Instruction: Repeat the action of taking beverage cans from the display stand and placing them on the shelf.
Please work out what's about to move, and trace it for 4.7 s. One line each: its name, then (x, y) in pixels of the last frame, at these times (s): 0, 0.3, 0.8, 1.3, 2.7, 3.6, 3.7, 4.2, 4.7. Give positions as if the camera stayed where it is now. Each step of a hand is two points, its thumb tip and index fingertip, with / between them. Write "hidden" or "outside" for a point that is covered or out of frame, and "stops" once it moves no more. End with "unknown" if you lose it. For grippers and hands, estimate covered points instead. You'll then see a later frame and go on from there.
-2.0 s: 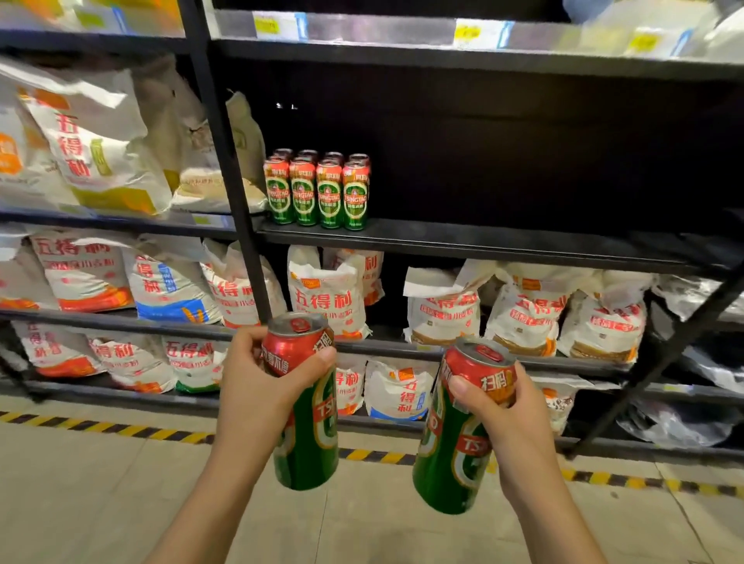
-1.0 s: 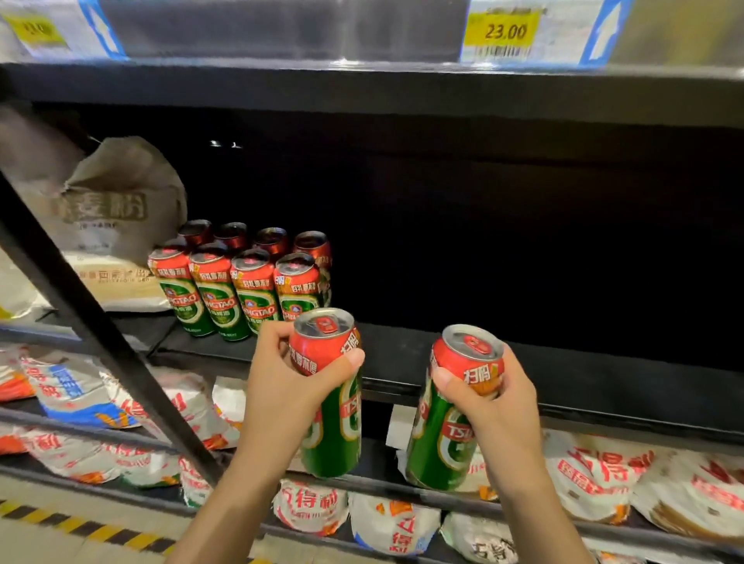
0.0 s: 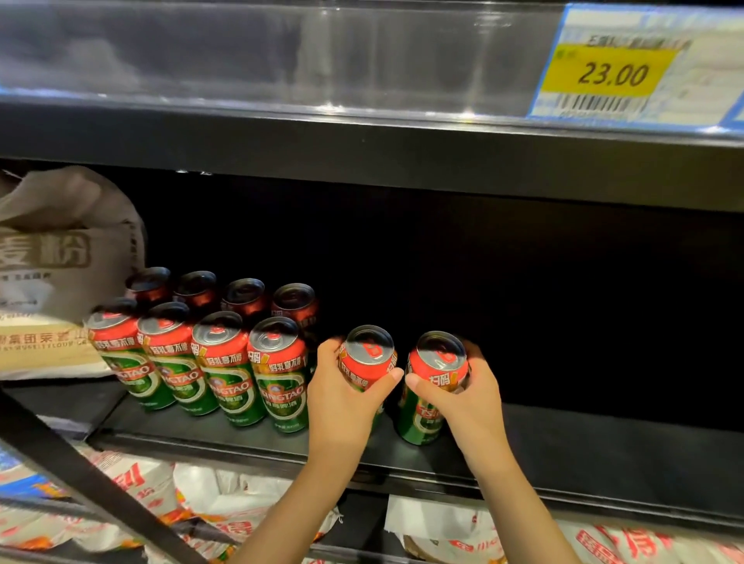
tall green and red Tsingtao beer can: (429, 387) (428, 387) (431, 385) (432, 382) (429, 385) (425, 387) (424, 387) (421, 383) (418, 375)
left hand: (399, 373)/(355, 340) (392, 364)/(348, 336) (379, 422)/(338, 369) (375, 423)/(343, 380) (376, 426)/(342, 387) (375, 425)/(338, 387) (375, 425)/(339, 387) (374, 424)/(342, 388) (370, 415)/(336, 389)
right hand: (406, 383)/(435, 351) (403, 385)/(433, 352) (396, 433)/(449, 378) (400, 434)/(430, 396) (394, 436)/(418, 398) (395, 439)/(419, 393) (392, 438)/(417, 391) (397, 437)/(420, 391) (390, 429)/(415, 381)

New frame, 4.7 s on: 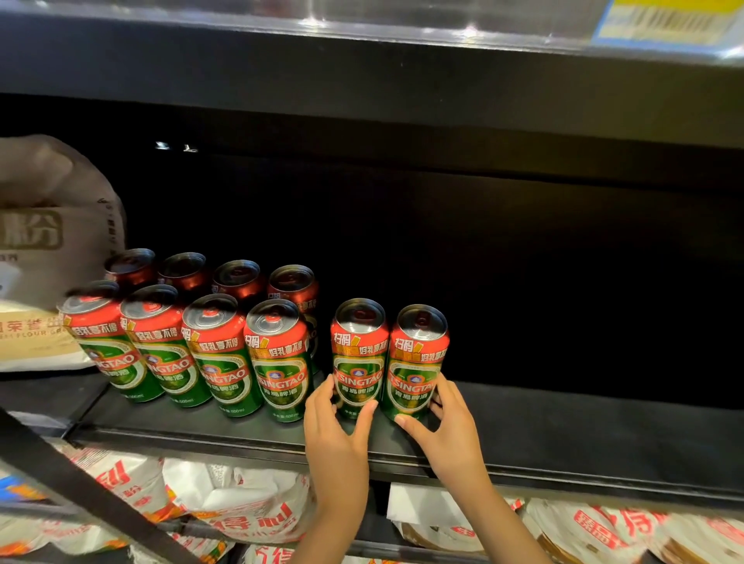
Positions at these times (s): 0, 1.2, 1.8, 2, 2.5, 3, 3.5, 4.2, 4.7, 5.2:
tall green and red Tsingtao beer can: (359, 356) (348, 329) stops
tall green and red Tsingtao beer can: (416, 362) (399, 336) (400, 338) (395, 347) stops
left hand: (374, 401)/(337, 375) (359, 370)/(324, 350) (360, 377)/(323, 349) (372, 393)/(328, 362) (404, 434)/(406, 410) outside unknown
right hand: (394, 416)/(418, 366) (381, 386)/(400, 353) (382, 382)/(401, 355) (381, 384)/(401, 354) (481, 488)/(486, 451) outside unknown

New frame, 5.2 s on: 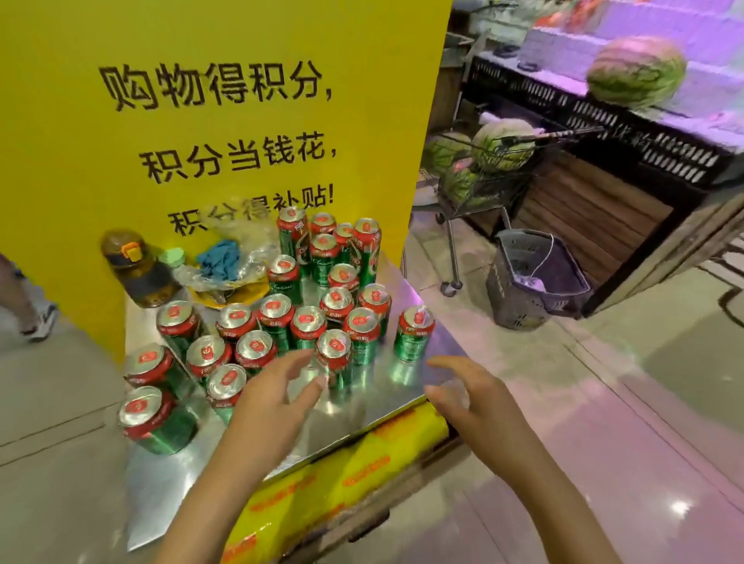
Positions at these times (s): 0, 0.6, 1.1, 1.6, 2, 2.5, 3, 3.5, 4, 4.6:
tall green and red Tsingtao beer can: (293, 235) (293, 235) (297, 231) (297, 232) (271, 168) (253, 267) hidden hidden hidden hidden
tall green and red Tsingtao beer can: (366, 249) (366, 249) (366, 243) (369, 243) (386, 188) (415, 231) outside hidden hidden hidden
left hand: (324, 375)/(317, 346) (301, 250)/(283, 232) (304, 241)/(290, 210) (312, 238)/(293, 216) (294, 165)/(254, 144) (282, 218)/(207, 202) unknown
right hand: (421, 387)/(420, 362) (380, 260)/(390, 241) (353, 257)/(367, 227) (357, 252)/(370, 230) (375, 199)/(389, 168) (402, 238)/(401, 177) outside unknown

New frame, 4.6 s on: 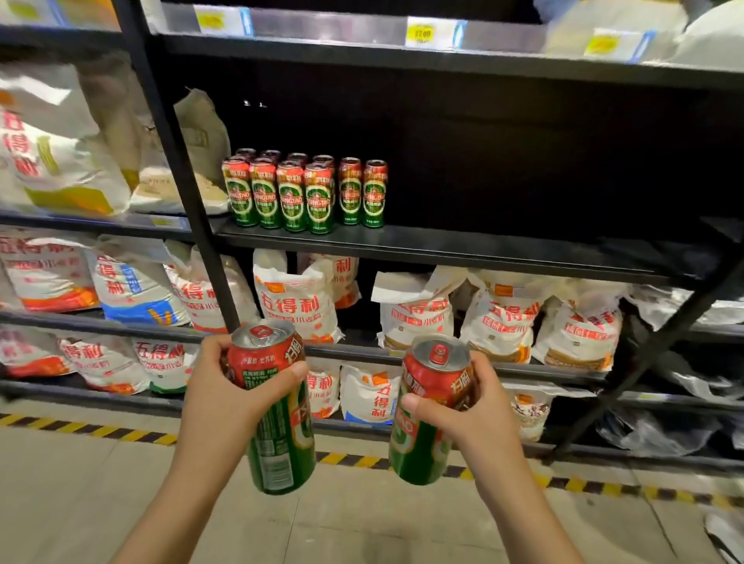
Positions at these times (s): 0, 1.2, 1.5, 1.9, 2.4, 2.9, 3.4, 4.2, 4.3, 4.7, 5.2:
tall green and red Tsingtao beer can: (272, 407) (346, 180) (350, 181) (350, 186) (351, 200) stops
tall green and red Tsingtao beer can: (429, 409) (385, 192) (383, 191) (384, 195) (386, 209) (385, 207) (382, 205) stops
left hand: (304, 370)/(260, 334) (365, 182)/(350, 164) (369, 183)/(353, 167) (366, 192)/(350, 173) (365, 219)/(341, 201) (358, 228)/(341, 217) (357, 229)/(340, 214) (352, 231)/(341, 216) (351, 232)/(339, 216) (361, 228)/(341, 215) (353, 229)/(337, 217)
right hand: (401, 401)/(440, 357) (372, 194)/(389, 176) (372, 193)/(387, 176) (372, 202)/(387, 183) (374, 230)/(390, 208) (369, 229)/(386, 213) (366, 225)/(381, 213) (369, 231)/(384, 217) stops

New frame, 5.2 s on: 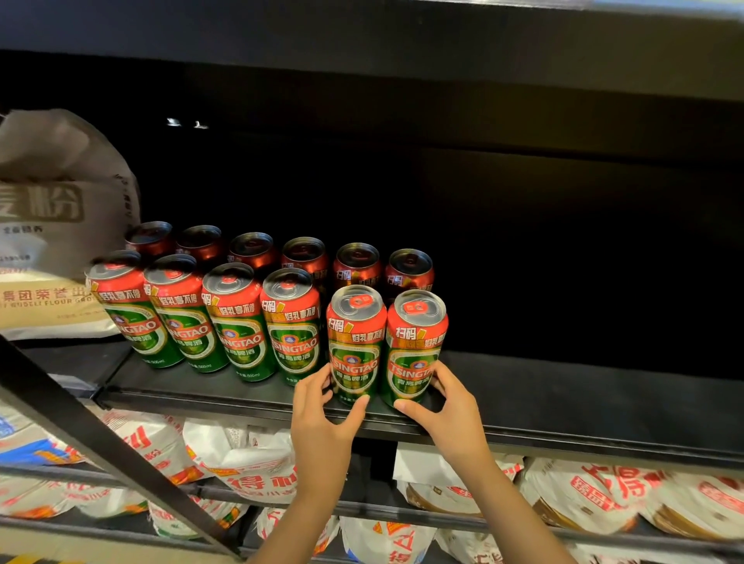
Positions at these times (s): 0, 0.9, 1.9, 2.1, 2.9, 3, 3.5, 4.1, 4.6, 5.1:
left hand: (365, 398)/(334, 363) (361, 389)/(329, 366) (356, 436)/(341, 400) (390, 497)/(386, 455) unknown
right hand: (395, 401)/(415, 356) (385, 392)/(409, 350) (423, 447)/(439, 405) outside/(514, 540) unknown

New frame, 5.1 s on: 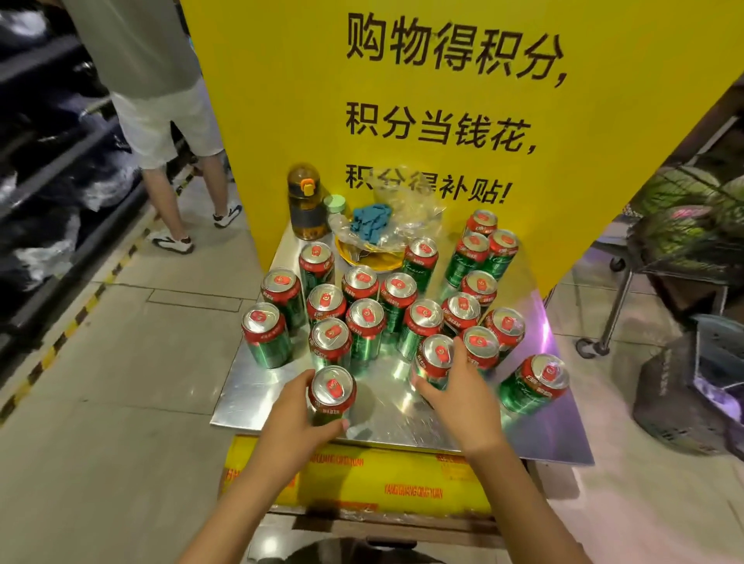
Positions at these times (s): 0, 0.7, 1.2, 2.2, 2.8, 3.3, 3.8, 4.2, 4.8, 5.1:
short green and red Tsingtao beer can: (331, 397) (332, 398) (316, 396) outside outside outside hidden outside outside outside
short green and red Tsingtao beer can: (434, 364) (420, 381) (413, 384) outside outside outside outside outside outside outside
left hand: (351, 424)/(327, 373) (350, 416)/(328, 373) (335, 412)/(314, 373) outside outside unknown
right hand: (410, 373)/(452, 334) (405, 392)/(430, 349) (392, 397)/(413, 363) outside outside outside outside outside outside outside

